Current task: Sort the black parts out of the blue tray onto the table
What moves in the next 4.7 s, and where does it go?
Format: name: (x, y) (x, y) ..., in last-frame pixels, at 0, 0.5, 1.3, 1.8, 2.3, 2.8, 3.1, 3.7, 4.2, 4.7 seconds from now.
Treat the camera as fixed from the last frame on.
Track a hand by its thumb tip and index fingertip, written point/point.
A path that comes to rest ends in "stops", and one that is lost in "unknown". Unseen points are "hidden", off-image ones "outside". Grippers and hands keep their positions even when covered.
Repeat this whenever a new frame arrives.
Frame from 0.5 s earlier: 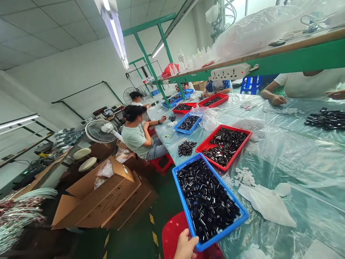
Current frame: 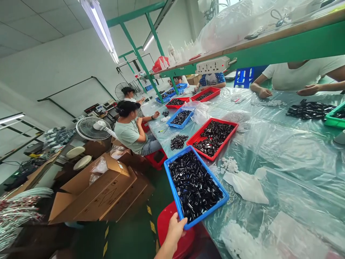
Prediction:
blue tray of black parts: (195, 185) (194, 185) (193, 188) (192, 186) (191, 185) (187, 177) (189, 172) (237, 214) outside outside
left hand: (188, 215)/(185, 214) (186, 208)/(183, 206) (176, 180)/(174, 179) (169, 170)/(165, 166) (170, 157)/(167, 153) (172, 154)/(169, 156) (172, 151)/(170, 153) (199, 169)/(196, 170) (239, 212)/(226, 206) (239, 212)/(225, 208)

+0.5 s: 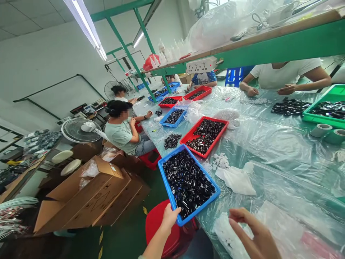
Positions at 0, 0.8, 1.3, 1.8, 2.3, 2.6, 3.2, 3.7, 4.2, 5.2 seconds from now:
blue tray of black parts: (188, 183) (186, 186) (185, 184) (184, 183) (180, 176) (182, 170) (227, 207) outside outside outside
left hand: (180, 206)/(177, 205) (170, 180)/(167, 178) (162, 170)/(158, 167) (163, 157)/(160, 153) (165, 154)/(162, 156) (165, 151)/(162, 153) (191, 167)/(189, 169) (229, 206)/(217, 200) (228, 206)/(216, 203) outside/(289, 256)

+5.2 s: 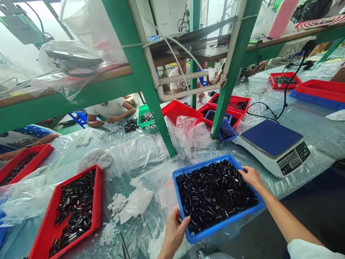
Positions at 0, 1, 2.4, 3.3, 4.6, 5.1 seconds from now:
blue tray of black parts: (216, 194) (214, 194) (214, 194) (214, 194) (226, 182) (230, 177)
few small black parts: hidden hidden hidden (219, 181) (235, 160) (238, 157)
left hand: (188, 216)/(182, 221) (185, 221)/(183, 223) (218, 193)/(217, 201) (218, 198)/(220, 205) (187, 193)/(173, 188) (182, 196)/(172, 190)
right hand: (240, 170)/(239, 170) (222, 192)/(213, 183) (239, 150)/(241, 157) (220, 182)/(218, 181) (235, 157)/(230, 157) (238, 161)/(234, 156)

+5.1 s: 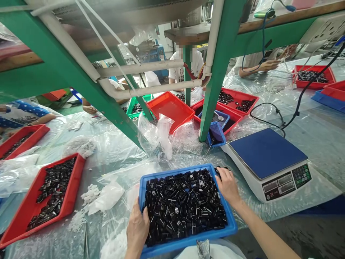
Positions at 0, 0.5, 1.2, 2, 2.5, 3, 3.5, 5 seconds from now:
few small black parts: hidden (197, 177) (221, 170) hidden hidden hidden hidden hidden
few small black parts: hidden hidden hidden (191, 183) (216, 171) hidden hidden hidden
left hand: (145, 206)/(138, 196) (147, 206)/(138, 200) (147, 206)/(139, 201) (142, 211)/(134, 207) (143, 210)/(135, 209) stops
right hand: (216, 176)/(214, 169) (197, 184)/(194, 184) (220, 166)/(219, 167) (191, 185)/(188, 184) (217, 173)/(215, 169) (203, 191)/(197, 191) (199, 196)/(197, 197) (209, 210)/(204, 207)

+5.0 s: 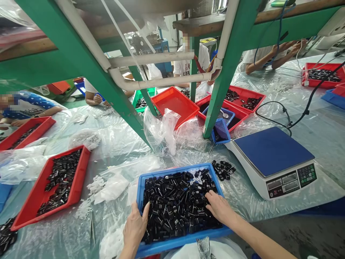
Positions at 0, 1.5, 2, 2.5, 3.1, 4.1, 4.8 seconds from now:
few small black parts: hidden (204, 181) (223, 171) hidden hidden hidden hidden
few small black parts: hidden hidden hidden (200, 183) (216, 177) hidden hidden
left hand: (147, 203)/(139, 202) (147, 204)/(139, 204) (147, 203)/(138, 202) (146, 203)/(138, 202) (147, 203)/(139, 203) (142, 202)/(136, 202) (139, 204)/(132, 203)
right hand: (211, 204)/(206, 201) (209, 187)/(202, 179) (222, 173)/(221, 165) (204, 192)/(199, 185) (213, 178)/(211, 174) (210, 195)/(209, 198) (220, 183)/(215, 176)

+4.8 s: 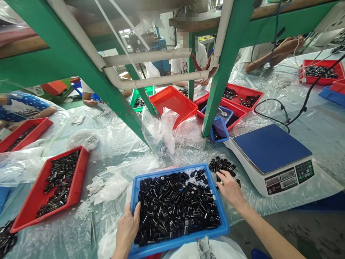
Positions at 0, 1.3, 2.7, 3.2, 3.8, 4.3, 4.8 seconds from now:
few small black parts: hidden hidden hidden (198, 198) (204, 189) (218, 179) hidden
right hand: (219, 181)/(215, 174) (218, 178)/(219, 169) (220, 179)/(219, 173) (202, 206)/(195, 197) (203, 192)/(201, 186) (217, 181)/(215, 177) (202, 198)/(195, 193)

